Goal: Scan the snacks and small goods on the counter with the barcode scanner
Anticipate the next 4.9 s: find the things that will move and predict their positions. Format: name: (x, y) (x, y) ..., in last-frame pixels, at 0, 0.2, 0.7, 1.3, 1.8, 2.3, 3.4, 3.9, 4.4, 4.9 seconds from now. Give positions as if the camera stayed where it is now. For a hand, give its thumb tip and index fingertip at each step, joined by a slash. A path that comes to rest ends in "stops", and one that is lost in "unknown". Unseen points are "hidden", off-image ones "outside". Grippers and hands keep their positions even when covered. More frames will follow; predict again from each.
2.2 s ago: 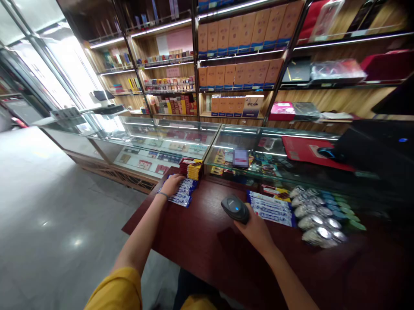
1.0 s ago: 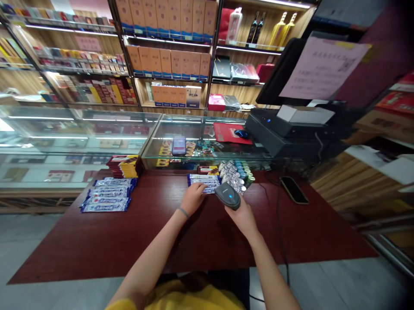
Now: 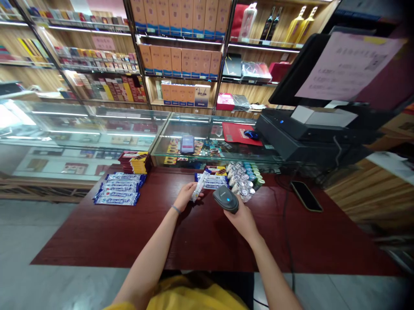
dark grey barcode scanner: (226, 199) (225, 200) (215, 195) (182, 191) (165, 189) (183, 189) (238, 195) (234, 195) (228, 198) (223, 195)
blue and white snack stick: (200, 185) (200, 184) (186, 178) (112, 178) (110, 179) hidden hidden hidden hidden hidden
blue and white snack stick: (212, 187) (212, 187) (212, 187) (212, 187) (212, 187) (212, 187) (215, 189) (202, 180) (202, 181) (198, 178)
left hand: (199, 184)/(201, 186) (198, 183)/(201, 186) (192, 180)/(193, 178) (125, 184)/(131, 177) (117, 186)/(125, 181) (154, 181)/(157, 173) (210, 191)/(212, 188) (199, 181)/(201, 182) (200, 181)/(202, 183) (198, 180)/(197, 179)
right hand: (226, 209)/(228, 196) (225, 209)/(226, 197) (215, 204)/(216, 193) (182, 199)/(183, 189) (167, 199)/(168, 188) (183, 199)/(184, 187) (236, 205)/(238, 192) (231, 204)/(236, 191) (225, 206)/(228, 193) (222, 204)/(226, 194)

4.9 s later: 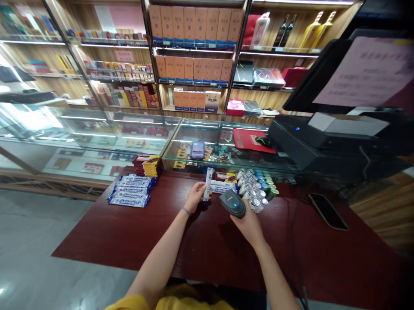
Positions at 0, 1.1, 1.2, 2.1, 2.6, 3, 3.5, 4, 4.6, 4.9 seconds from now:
dark grey barcode scanner: (233, 203) (207, 196) (206, 197) (220, 196) (249, 203) (255, 206) (253, 206) (240, 202) (223, 202) (223, 201)
blue and white snack stick: (208, 184) (137, 181) (136, 181) hidden hidden hidden hidden hidden hidden hidden
blue and white snack stick: (220, 190) (220, 190) (220, 190) (220, 190) (220, 190) (225, 191) (225, 194) (201, 193) stops
left hand: (207, 186)/(206, 185) (129, 191)/(135, 187) (128, 191)/(135, 187) (166, 187)/(169, 178) (215, 197)/(221, 189) (224, 196)/(230, 191) (223, 198)/(227, 196) (202, 187)/(204, 187) stops
right hand: (233, 213)/(236, 203) (206, 205)/(210, 195) (206, 205)/(209, 195) (219, 206)/(222, 195) (246, 213)/(251, 200) (252, 215)/(258, 200) (251, 216)/(255, 203) (238, 211)/(243, 199) (223, 213)/(226, 204) (224, 212)/(227, 201)

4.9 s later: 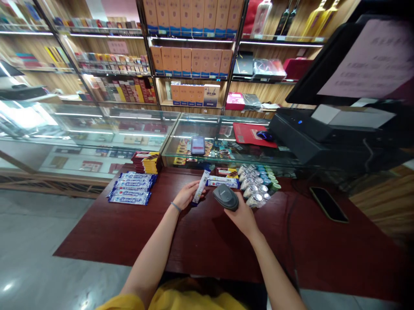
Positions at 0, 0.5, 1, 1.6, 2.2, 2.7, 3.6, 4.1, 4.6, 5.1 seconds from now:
dark grey barcode scanner: (226, 197) (216, 190) (194, 193) (191, 194) (205, 192) (243, 197) (252, 200) (249, 201) (230, 205) (226, 206)
blue and white snack stick: (201, 187) (170, 174) (121, 192) (122, 195) hidden hidden hidden hidden hidden hidden
blue and white snack stick: (223, 184) (223, 184) (223, 184) (223, 184) (223, 184) (223, 184) (225, 185) (211, 183) (200, 192) (199, 192)
left hand: (201, 185)/(204, 182) (180, 178)/(180, 170) (131, 192)/(138, 186) (130, 195)/(138, 187) (157, 186)/(162, 179) (207, 187)/(212, 181) (221, 186)/(224, 184) (215, 189)/(214, 182) (203, 196)/(203, 194) (203, 195)/(204, 193)
right hand: (226, 208)/(229, 197) (216, 200)/(219, 190) (194, 201)/(198, 192) (191, 202)/(195, 193) (206, 202)/(208, 191) (242, 207)/(246, 193) (250, 210)/(256, 196) (247, 210)/(251, 198) (232, 217)/(234, 206) (228, 217)/(230, 207)

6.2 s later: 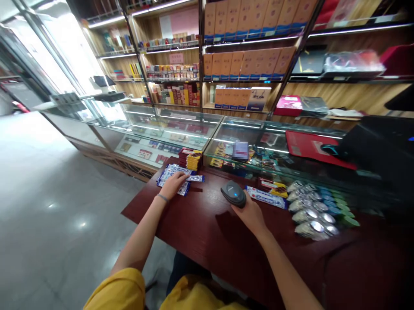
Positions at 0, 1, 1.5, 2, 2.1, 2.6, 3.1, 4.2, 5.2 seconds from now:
dark grey barcode scanner: (234, 194) (221, 191) (273, 208) (297, 216) (296, 216) (289, 208) (268, 206) (243, 196) (234, 196)
blue and white snack stick: (190, 178) (181, 176) hidden hidden hidden hidden hidden hidden hidden
blue and white snack stick: (267, 200) (267, 200) (267, 200) (269, 202) (269, 202) (251, 187) (244, 185) (196, 175) (180, 175)
left hand: (184, 181)/(190, 176) (189, 183)/(193, 175) (239, 192)/(245, 185) (260, 203)/(263, 196) (260, 203)/(262, 198) (242, 186)/(243, 188) (234, 185)/(235, 188) (187, 179)/(192, 173) (174, 178)/(179, 171)
right hand: (234, 203)/(236, 196) (222, 201)/(225, 189) (271, 219)/(276, 206) (293, 226)/(301, 211) (292, 226)/(300, 211) (285, 218)/(289, 209) (268, 215)/(273, 203) (243, 204)/(246, 196) (235, 203)/(238, 196)

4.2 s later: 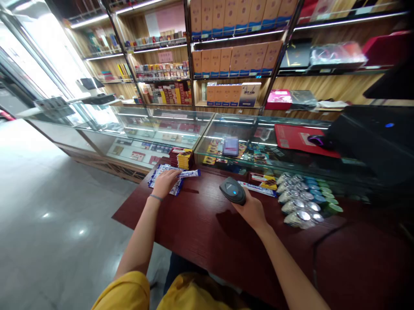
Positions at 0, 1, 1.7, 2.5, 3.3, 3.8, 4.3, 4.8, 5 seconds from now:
dark grey barcode scanner: (233, 191) (225, 192) (275, 190) (296, 197) (262, 195) (257, 198) (251, 195) (228, 190) (219, 190)
blue and white snack stick: (184, 174) (169, 175) hidden hidden hidden hidden hidden hidden hidden
blue and white snack stick: (258, 190) (258, 190) (258, 190) (265, 191) (232, 179) (231, 177) (221, 174) (181, 174) (167, 182)
left hand: (178, 179)/(183, 172) (165, 178)/(170, 171) (228, 182)/(232, 177) (249, 189)/(253, 188) (225, 183)/(226, 181) (224, 181)/(223, 181) (220, 179)/(218, 172) (177, 179)/(182, 172) (163, 185)/(170, 179)
right hand: (232, 199)/(236, 191) (226, 199)/(229, 192) (270, 199)/(275, 188) (289, 206)/(296, 196) (260, 204)/(267, 191) (256, 207)/(262, 195) (250, 204)/(255, 194) (227, 199)/(231, 190) (219, 198)/(223, 190)

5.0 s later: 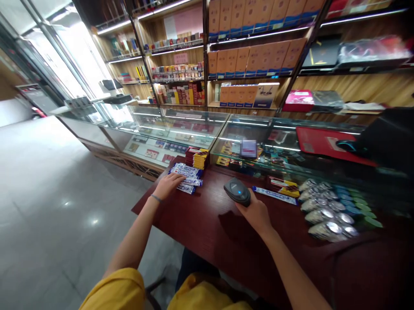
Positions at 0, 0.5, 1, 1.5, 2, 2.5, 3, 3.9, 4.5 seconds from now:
dark grey barcode scanner: (237, 192) (232, 192) (252, 194) (318, 218) (330, 225) (307, 209) (278, 203) (268, 196) (235, 188)
blue and white snack stick: (275, 195) (275, 195) (275, 195) (275, 195) (290, 201) (273, 189) (256, 186) (240, 172) (183, 166)
left hand: (180, 183)/(187, 177) (174, 186)/(182, 180) (203, 182)/(208, 175) (265, 197)/(271, 190) (271, 202)/(275, 198) (258, 189)/(260, 189) (247, 187)/(247, 187) (232, 180)/(234, 170) (183, 170)/(189, 167)
right hand: (238, 201)/(241, 193) (232, 200)/(237, 191) (253, 204)/(257, 194) (310, 226)/(322, 215) (322, 235)/(332, 224) (302, 218)/(313, 206) (279, 214)/(286, 201) (268, 205)/(273, 197) (237, 198)/(241, 187)

